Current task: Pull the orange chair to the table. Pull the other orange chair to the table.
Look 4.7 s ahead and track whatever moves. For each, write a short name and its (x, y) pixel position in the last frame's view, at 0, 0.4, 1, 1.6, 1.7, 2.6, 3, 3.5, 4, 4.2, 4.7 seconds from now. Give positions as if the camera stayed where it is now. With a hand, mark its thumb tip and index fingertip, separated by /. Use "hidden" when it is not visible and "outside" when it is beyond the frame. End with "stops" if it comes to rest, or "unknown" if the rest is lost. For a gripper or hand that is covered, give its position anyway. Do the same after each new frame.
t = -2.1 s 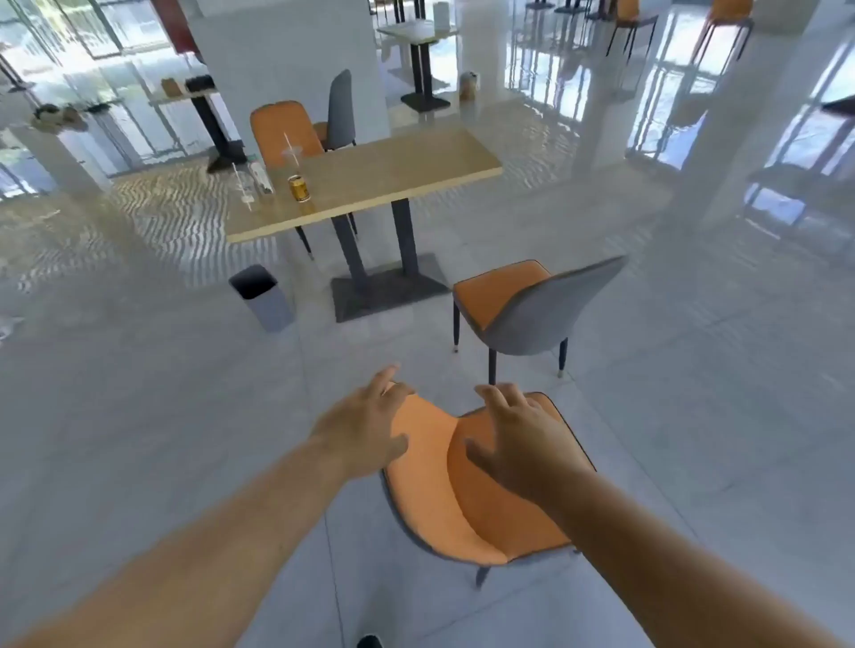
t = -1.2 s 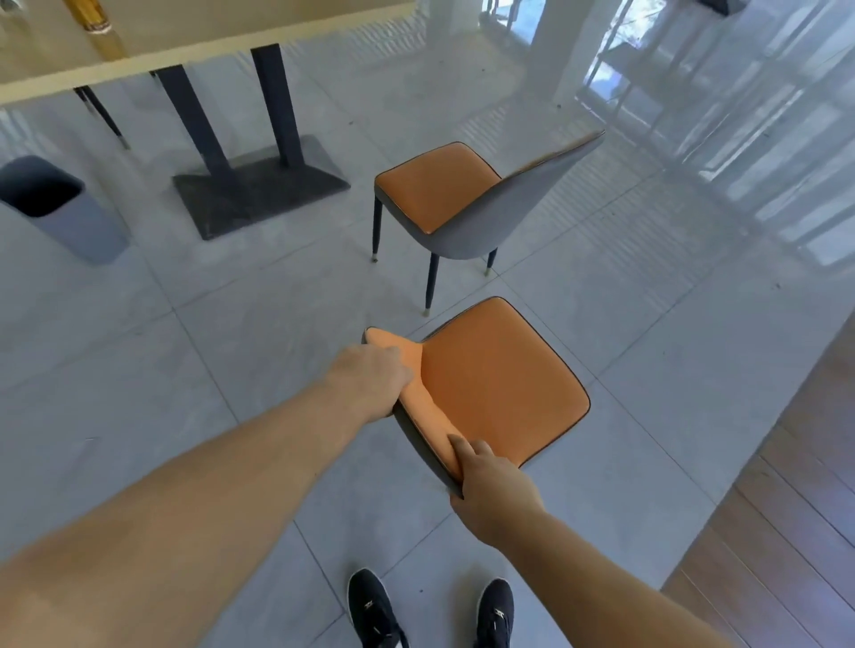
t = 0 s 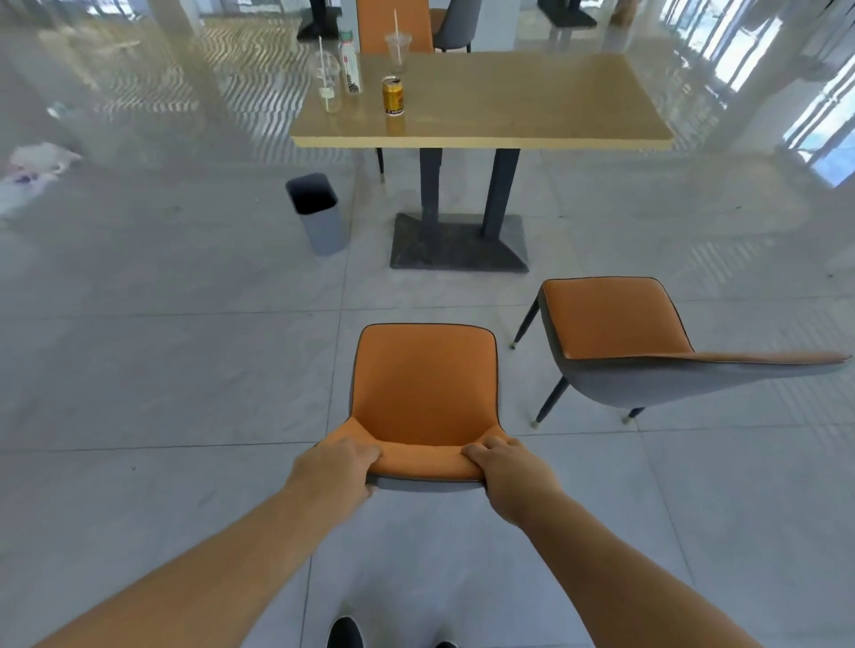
orange chair with grey back: (423, 405) (422, 348) (427, 274) (427, 228) (426, 220) (425, 233) stops
orange chair with grey back: (628, 347) (628, 347) (628, 347) (628, 347) (628, 347) (628, 347) (628, 347) (615, 349) (611, 349) (610, 356) (591, 336)
left hand: (380, 478)/(378, 457) (392, 393)/(391, 373) (400, 274)/(398, 259) (405, 208)/(403, 197) (404, 200)/(403, 191) (596, 202)/(588, 186) (784, 337)/(761, 311) (772, 377)/(747, 355) (757, 375)/(742, 359) (757, 381)/(735, 360) (695, 340)/(683, 326)
right hand: (488, 471)/(462, 449) (484, 387)/(464, 372) (476, 277)/(460, 269) (473, 210)/(461, 208) (474, 201)/(463, 200) (656, 218)/(678, 209) (854, 361)/outside outside (853, 376)/(822, 338) (844, 381)/(811, 357) (774, 332)/(734, 317)

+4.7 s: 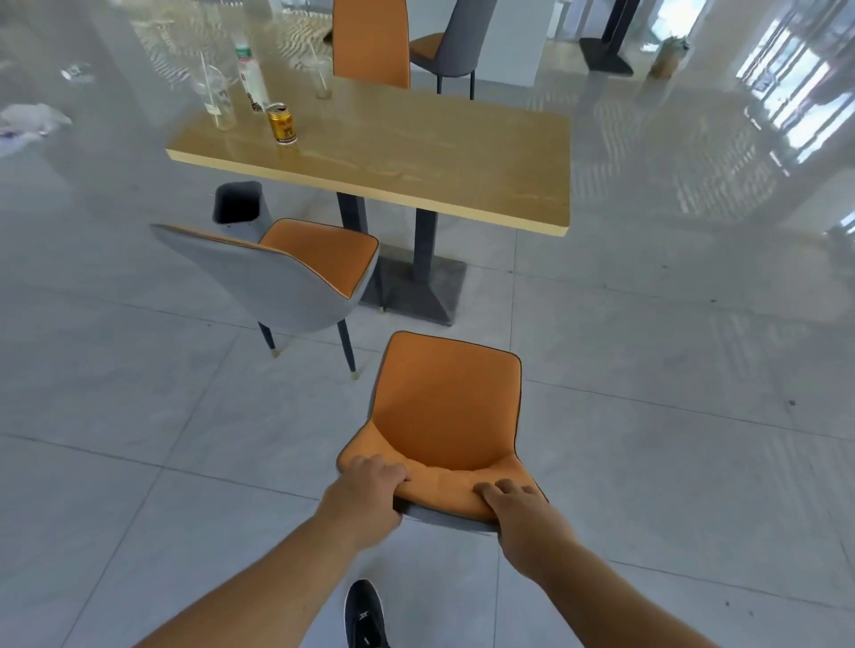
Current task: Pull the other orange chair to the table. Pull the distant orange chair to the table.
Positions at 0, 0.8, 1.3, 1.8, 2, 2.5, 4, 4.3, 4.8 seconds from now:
orange chair with grey back: (444, 425) (437, 326) (446, 315) (446, 309) (445, 311) (426, 309) hidden hidden hidden
left hand: (396, 505)/(403, 479) (395, 322)/(407, 305) (402, 295)/(410, 282) (253, 261)/(263, 250) (249, 271)/(255, 259) (256, 275)/(259, 266) outside outside outside
right hand: (504, 517)/(475, 481) (476, 339)/(458, 320) (468, 316)/(467, 304) (398, 293)/(397, 290) (396, 296)/(393, 294) (355, 291)/(354, 292) outside outside outside

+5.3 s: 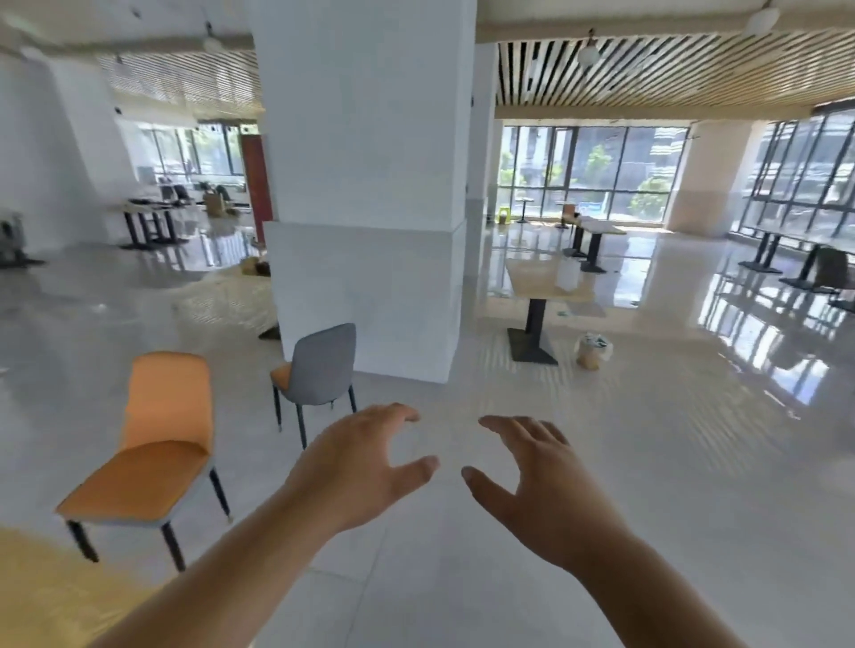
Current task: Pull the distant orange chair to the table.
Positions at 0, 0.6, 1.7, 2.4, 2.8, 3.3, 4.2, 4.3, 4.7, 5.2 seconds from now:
orange chair with grey back: (317, 370) (317, 370) (317, 370) (318, 371) (311, 396) (307, 458) (234, 559) (220, 572) (210, 590) (209, 569)
left hand: (437, 458)/(417, 408) (381, 300)/(369, 289) (342, 309)/(331, 310) (326, 341)/(326, 341) (345, 350)/(341, 351) (353, 381)/(348, 385) (275, 431)/(266, 443) (261, 438)/(251, 450) (260, 451)/(247, 462) (234, 406)/(221, 423)
right hand: (465, 469)/(482, 415) (410, 291)/(416, 275) (361, 303)/(360, 301) (347, 335)/(341, 337) (349, 338)/(343, 342) (342, 370)/(334, 377) (241, 423)/(236, 433) (224, 431)/(220, 439) (218, 438)/(217, 445) (226, 403)/(201, 414)

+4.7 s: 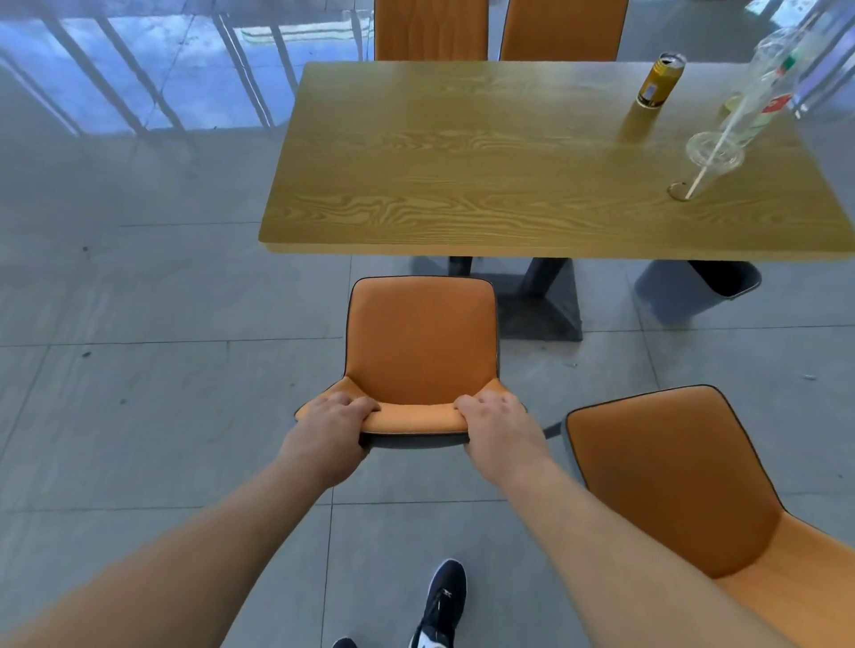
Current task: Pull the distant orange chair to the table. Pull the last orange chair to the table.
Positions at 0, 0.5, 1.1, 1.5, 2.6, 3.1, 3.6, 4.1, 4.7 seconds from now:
orange chair with grey back: (708, 508) (708, 508) (708, 508) (715, 520) (644, 411) (622, 364) (611, 350) (622, 358) (623, 364)
left hand: (372, 433)/(380, 403) (466, 481)/(453, 419) outside outside (762, 537)/(773, 498) (706, 465)/(706, 429) (643, 439)/(631, 380) (504, 426)/(494, 408) (482, 428)/(471, 423)
right hand: (472, 429)/(461, 412) (506, 493)/(533, 438) outside outside outside/(832, 501) (790, 466)/(779, 438) (763, 418)/(756, 398) (685, 443)/(682, 417) (671, 433)/(667, 422)

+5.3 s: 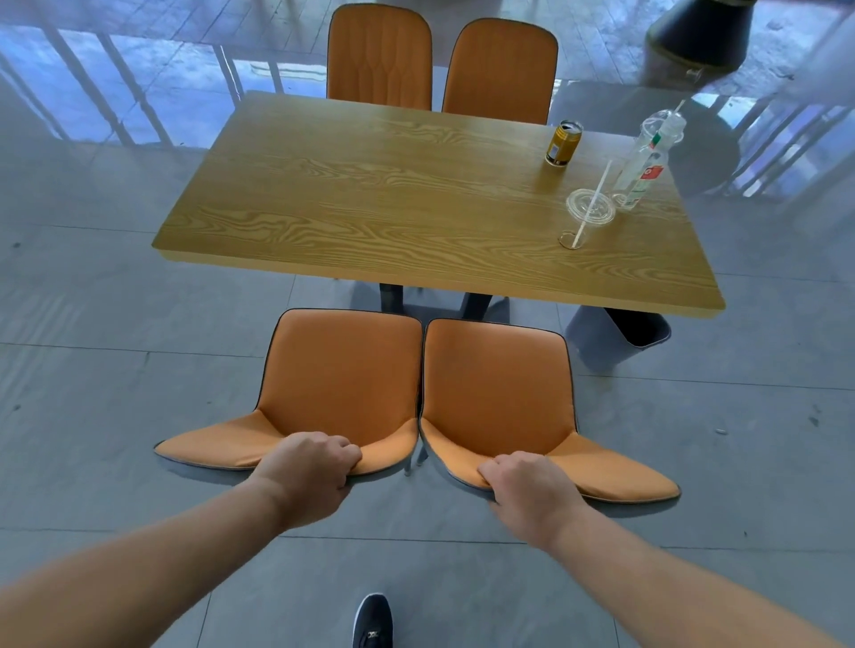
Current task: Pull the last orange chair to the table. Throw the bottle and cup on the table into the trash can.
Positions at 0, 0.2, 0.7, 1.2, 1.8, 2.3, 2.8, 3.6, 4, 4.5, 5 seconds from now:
orange chair with grey back: (327, 394) (332, 383) (330, 381) (416, 359) stops
orange chair with grey back: (508, 408) (511, 403) (510, 400) (677, 296) stops
plastic bottle with white cap: (644, 170) (644, 170) (644, 170) (644, 170) (644, 170) (644, 170) (644, 170) (644, 170) (628, 161) (664, 200) (727, 240)
clear dome-lid cup with straw: (660, 131) (660, 131) (660, 131) (660, 131) (660, 131) (660, 131) (660, 131) (660, 131) (660, 131) (663, 138) (759, 161)
left hand: (345, 481)/(338, 480) (349, 463)/(340, 459) (357, 453)/(354, 439) (600, 359)/(552, 307) outside outside outside (794, 104)/(746, 100) (685, 124)/(646, 129) (716, 136)/(700, 145) (797, 170)/(780, 190)
right hand: (494, 496)/(496, 493) (492, 485)/(496, 481) (479, 475)/(485, 468) (667, 376)/(677, 356) outside outside outside (843, 84)/(800, 60) (749, 93)/(713, 60) (689, 140)/(654, 120) (792, 155)/(745, 153)

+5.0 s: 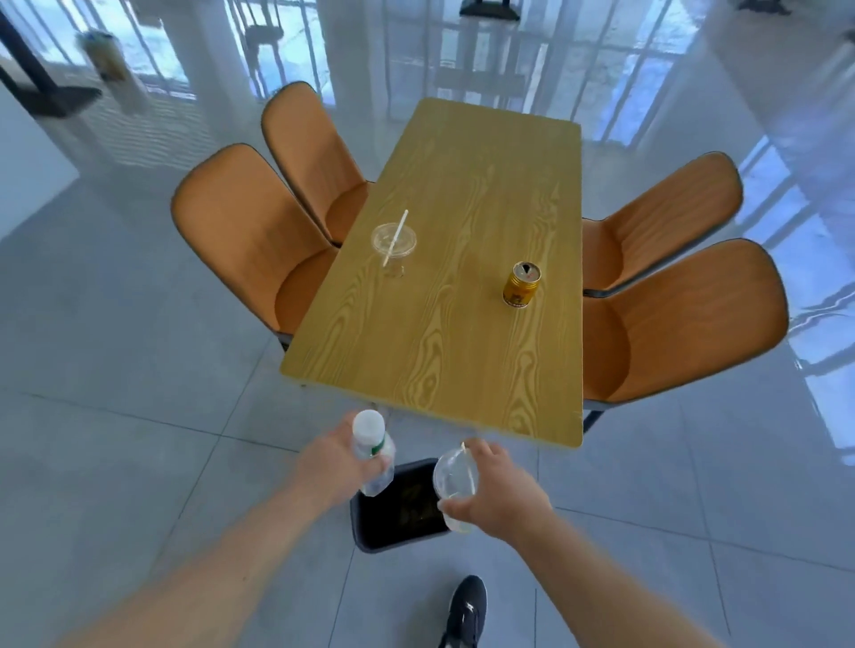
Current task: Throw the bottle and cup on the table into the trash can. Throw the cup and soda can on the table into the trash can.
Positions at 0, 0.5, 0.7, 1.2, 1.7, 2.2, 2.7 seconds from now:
plastic bottle with white cap: (373, 452) (374, 485) (374, 485) (378, 483) (379, 488) (379, 488) hidden
clear dome-lid cup with straw: (457, 484) (440, 478) (436, 473) (431, 467) hidden hidden hidden
left hand: (389, 451)/(368, 424) (384, 504)/(366, 475) (385, 494)/(365, 469) (388, 484)/(371, 465) (393, 434)/(375, 406) (425, 252)/(387, 216) (422, 264)/(399, 230)
right hand: (440, 501)/(462, 442) (420, 494)/(454, 448) (419, 484)/(448, 447) (416, 480)/(445, 443) (444, 437)/(468, 409) (516, 277)/(548, 243) (509, 290)/(522, 265)

